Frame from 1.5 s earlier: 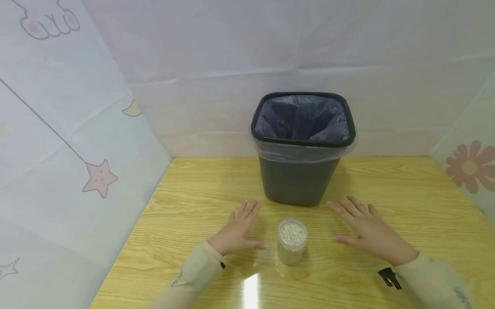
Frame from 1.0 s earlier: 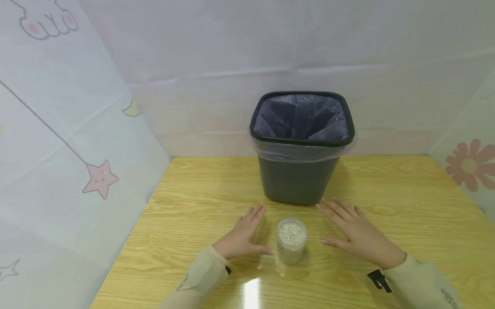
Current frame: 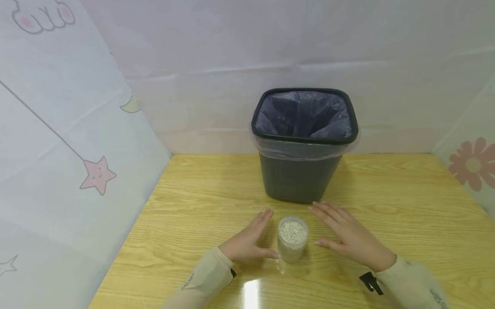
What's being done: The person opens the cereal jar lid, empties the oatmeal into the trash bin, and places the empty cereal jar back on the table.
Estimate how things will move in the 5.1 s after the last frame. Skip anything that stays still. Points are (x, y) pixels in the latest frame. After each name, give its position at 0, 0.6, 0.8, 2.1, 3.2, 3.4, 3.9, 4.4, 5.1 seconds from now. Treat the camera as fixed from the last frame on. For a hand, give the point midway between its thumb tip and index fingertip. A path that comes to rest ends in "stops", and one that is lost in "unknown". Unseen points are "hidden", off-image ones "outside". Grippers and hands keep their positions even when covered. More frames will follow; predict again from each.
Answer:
left hand: (280, 234) (285, 236) (287, 236) (305, 237) (301, 238) (302, 238) (303, 240) (303, 245) (305, 239)
right hand: (317, 225) (309, 228) (306, 229) (296, 231) (284, 227) (284, 225) (284, 225) (281, 231) (286, 226)

